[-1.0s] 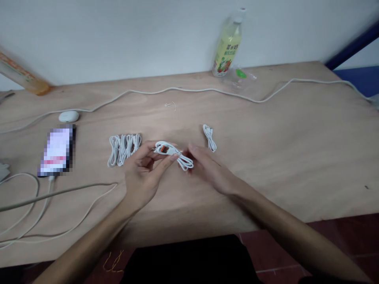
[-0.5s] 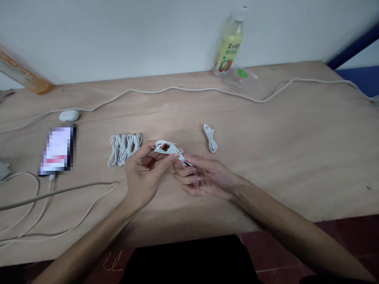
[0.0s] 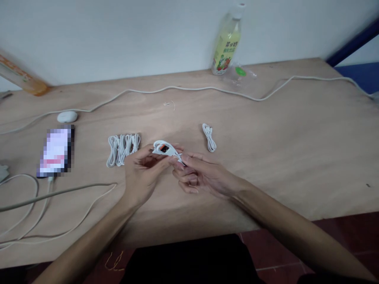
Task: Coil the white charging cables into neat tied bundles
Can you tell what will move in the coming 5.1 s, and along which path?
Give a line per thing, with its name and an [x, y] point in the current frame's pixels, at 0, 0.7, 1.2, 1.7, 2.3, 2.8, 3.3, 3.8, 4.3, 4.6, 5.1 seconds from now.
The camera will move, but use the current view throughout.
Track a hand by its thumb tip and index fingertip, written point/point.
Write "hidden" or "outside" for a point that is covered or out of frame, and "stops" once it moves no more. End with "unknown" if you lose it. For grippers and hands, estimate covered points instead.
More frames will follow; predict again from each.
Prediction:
left hand: [181, 156]/[177, 153] [177, 156]/[170, 153] [180, 156]/[171, 159] [181, 153]/[170, 159] [178, 154]/[176, 154] [177, 153]/[173, 152] [179, 154]/[173, 151] [181, 154]/[174, 149] [175, 152]/[169, 157] [179, 155]/[170, 160] [182, 156]/[174, 161]
right hand: [177, 155]/[180, 169] [180, 153]/[179, 164] [186, 157]/[176, 159] [180, 154]/[174, 159] [182, 152]/[176, 158] [184, 150]/[182, 157] [182, 154]/[181, 160] [177, 152]/[184, 156] [182, 156]/[179, 157] [182, 156]/[179, 159] [183, 151]/[181, 157]

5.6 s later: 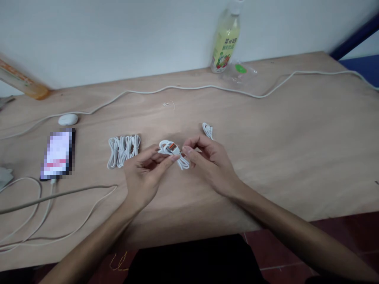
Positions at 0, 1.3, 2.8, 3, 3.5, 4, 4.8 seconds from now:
coiled white charging cable: [175, 153] [175, 155] [185, 150] [183, 153] [179, 151] [187, 154] [175, 149]
left hand: [184, 154]/[176, 152] [182, 154]/[178, 158] [172, 152]/[178, 140] [184, 153]/[190, 155] [184, 155]/[186, 151] [176, 162]/[189, 155] [180, 155]/[179, 154]
right hand: [180, 150]/[182, 154] [184, 152]/[176, 158] [190, 145]/[189, 154] [189, 147]/[186, 155] [187, 148]/[184, 157] [185, 152]/[187, 159] [191, 140]/[190, 151]

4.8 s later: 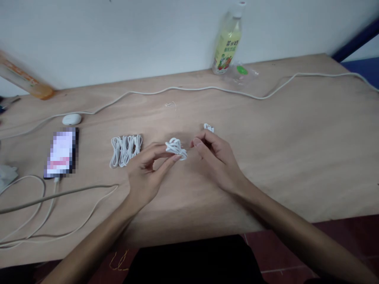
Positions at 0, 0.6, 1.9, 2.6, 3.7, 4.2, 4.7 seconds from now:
coiled white charging cable: [176, 149] [176, 148] [174, 152] [174, 151] [171, 153] [177, 158] [178, 157]
left hand: [181, 155]/[180, 153] [180, 152]/[171, 143] [182, 159]/[173, 143] [183, 159]/[172, 139] [176, 145]/[175, 146] [186, 149]/[181, 160] [186, 153]/[180, 152]
right hand: [193, 140]/[192, 151] [182, 146]/[177, 168] [181, 157]/[176, 157] [181, 156]/[173, 155] [185, 156]/[180, 156] [184, 159]/[177, 162] [184, 156]/[177, 162]

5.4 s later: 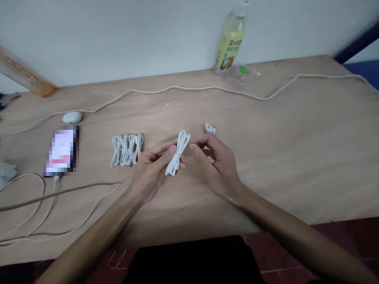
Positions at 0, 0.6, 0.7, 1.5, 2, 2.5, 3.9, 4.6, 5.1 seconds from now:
coiled white charging cable: [178, 154] [188, 153] [189, 154] [187, 155] [187, 156] [187, 155] [183, 159] [183, 158] [186, 153]
left hand: [184, 147]/[184, 142] [191, 156]/[187, 149] [192, 161]/[189, 151] [190, 160]/[188, 153] [191, 159]/[187, 153] [191, 159]/[188, 152] [190, 161]/[186, 158] [189, 160]/[185, 156] [189, 158]/[187, 150]
right hand: [189, 146]/[189, 151] [186, 140]/[200, 154] [185, 142]/[201, 155] [186, 144]/[200, 157] [185, 144]/[200, 157] [187, 141]/[194, 153] [182, 145]/[196, 157] [181, 147]/[195, 157] [188, 142]/[198, 155]

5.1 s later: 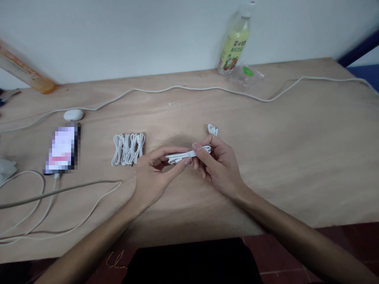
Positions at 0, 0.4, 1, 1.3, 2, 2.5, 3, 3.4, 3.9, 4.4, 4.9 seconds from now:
coiled white charging cable: [188, 154] [188, 153] [183, 154] [183, 154] [177, 156] [181, 149] [181, 155] [183, 158] [185, 160] stops
left hand: [191, 159]/[190, 151] [191, 157]/[185, 147] [181, 148]/[178, 137] [178, 146]/[178, 139] [175, 142]/[171, 146] [181, 148]/[172, 141] [182, 148]/[176, 131] [184, 151]/[179, 134] [190, 157]/[182, 138] stops
right hand: [192, 143]/[200, 156] [193, 143]/[200, 155] [191, 147]/[194, 157] [191, 146]/[191, 157] [182, 154]/[179, 172] [184, 152]/[185, 163] [189, 154]/[190, 156] [188, 157]/[187, 156] [190, 158]/[187, 160] stops

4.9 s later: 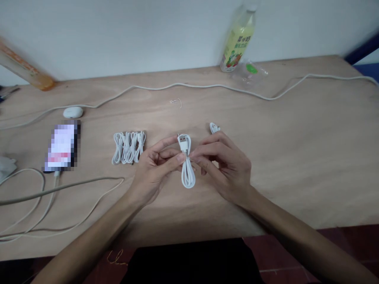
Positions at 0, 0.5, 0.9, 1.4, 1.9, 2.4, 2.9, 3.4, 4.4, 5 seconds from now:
coiled white charging cable: [187, 160] [186, 159] [186, 156] [191, 163] [193, 163] [192, 163] [191, 163] [192, 163] [186, 154] [183, 153]
left hand: [193, 156]/[185, 138] [192, 155]/[184, 137] [189, 154]/[182, 135] [191, 157]/[193, 135] [192, 159]/[198, 138] [196, 163]/[197, 137] [196, 164]/[195, 137] [194, 159]/[197, 137] [191, 152]/[189, 136] [188, 148]/[187, 137]
right hand: [192, 157]/[188, 160] [191, 156]/[187, 159] [192, 153]/[192, 151] [194, 144]/[184, 146] [196, 142]/[188, 146] [196, 142]/[189, 145] [194, 143]/[187, 145] [198, 141]/[189, 144] [185, 154]/[182, 144] [189, 150]/[193, 142]

